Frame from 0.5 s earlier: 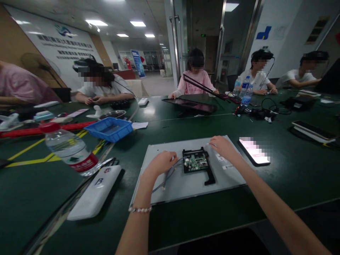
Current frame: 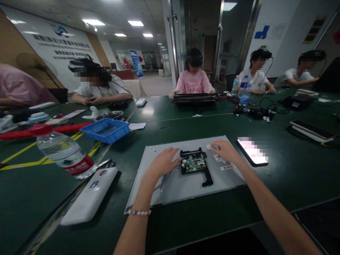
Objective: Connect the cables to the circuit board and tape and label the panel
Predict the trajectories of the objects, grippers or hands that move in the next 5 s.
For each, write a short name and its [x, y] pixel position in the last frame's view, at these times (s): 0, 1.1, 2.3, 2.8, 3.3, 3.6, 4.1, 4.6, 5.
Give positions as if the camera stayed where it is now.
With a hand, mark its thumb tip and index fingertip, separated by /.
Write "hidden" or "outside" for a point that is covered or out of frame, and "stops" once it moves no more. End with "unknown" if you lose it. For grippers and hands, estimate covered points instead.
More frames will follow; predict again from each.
small white tape piece: [209, 147] [210, 148] hidden hidden hidden hidden [217, 150] stops
left hand: [181, 159]/[180, 150] [190, 173]/[186, 146] stops
right hand: [213, 149]/[211, 146] [212, 150]/[209, 146] [199, 153]/[197, 153] [197, 153]/[196, 153] [197, 153]/[196, 153] [199, 148]/[197, 148] [223, 153]/[218, 150] [225, 161]/[223, 159] [230, 153]/[228, 152]

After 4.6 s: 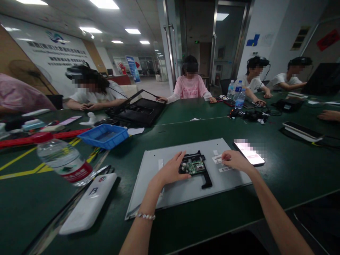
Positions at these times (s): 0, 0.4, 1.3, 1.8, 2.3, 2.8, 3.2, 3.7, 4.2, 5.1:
small white tape piece: [216, 152] [216, 152] [201, 146] hidden hidden hidden hidden hidden hidden hidden
right hand: [224, 163]/[222, 161] [229, 155]/[227, 154] [203, 148]/[201, 148] [198, 157]/[198, 158] [196, 157]/[194, 156] [197, 154]/[195, 155] [197, 157]/[195, 157] [197, 156]/[195, 157] [211, 147]/[209, 147] [200, 151]/[197, 151]

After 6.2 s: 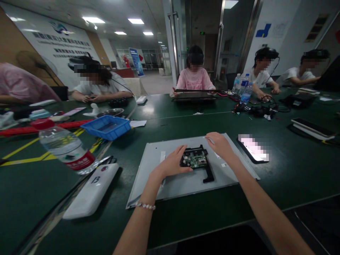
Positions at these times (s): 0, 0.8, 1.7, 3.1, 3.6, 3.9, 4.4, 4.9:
right hand: [208, 141]/[204, 140] [212, 144]/[210, 143] [214, 144]/[210, 141] [228, 151]/[225, 150] [223, 151]/[221, 150] [216, 154]/[215, 154] [211, 159]/[210, 157] [211, 160]/[208, 159]

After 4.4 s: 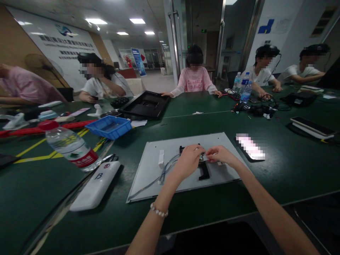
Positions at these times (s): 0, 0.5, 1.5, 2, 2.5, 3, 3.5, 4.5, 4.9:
left hand: [198, 155]/[207, 153] [200, 162]/[207, 162] [195, 151]/[197, 147] [196, 148]/[195, 151] [192, 144]/[192, 147] [193, 143]/[192, 144] [182, 148]/[184, 142] [182, 153]/[184, 147] [182, 153]/[184, 146]
right hand: [207, 157]/[206, 156] [208, 159]/[205, 158] [209, 152]/[208, 153] [210, 152]/[208, 153] [210, 152]/[208, 154] [210, 151]/[208, 153] [210, 148]/[207, 147] [186, 146]/[186, 147] [185, 149]/[183, 150]

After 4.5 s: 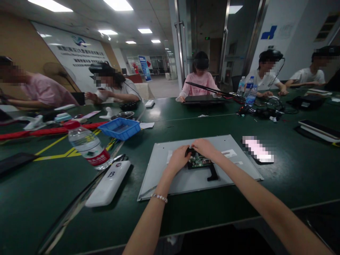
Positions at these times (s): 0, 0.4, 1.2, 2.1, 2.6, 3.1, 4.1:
long white tape strip: [169, 156] [169, 156] [169, 156] [171, 158] [173, 161] [178, 165] [181, 169]
left hand: [190, 153]/[192, 147] [190, 152]/[191, 146] [207, 163]/[211, 158] [173, 148]/[176, 143] [174, 151]/[175, 151] [175, 156]/[175, 152] [178, 173]/[180, 160]
right hand: [194, 147]/[193, 148] [193, 149]/[191, 150] [216, 161]/[213, 157] [226, 149]/[224, 148] [224, 149]/[221, 147] [217, 149]/[211, 141] [186, 182]/[180, 178]

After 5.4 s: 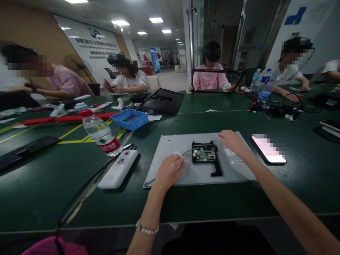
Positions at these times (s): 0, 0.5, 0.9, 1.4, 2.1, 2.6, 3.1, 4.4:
small white tape piece: hidden [220, 138] [220, 138] [220, 138] [220, 138] [201, 140] hidden hidden
long white tape strip: [177, 154] [172, 151] stops
left hand: [183, 163]/[184, 164] [175, 161]/[178, 161] [176, 160]/[176, 161] [196, 139]/[196, 129] [200, 163]/[198, 137] stops
right hand: [222, 137]/[218, 137] [228, 141]/[222, 138] [227, 141]/[222, 138] [225, 141]/[221, 138] [223, 140]/[220, 139] [203, 140]/[200, 140] [200, 142]/[198, 144] [232, 151]/[228, 148]

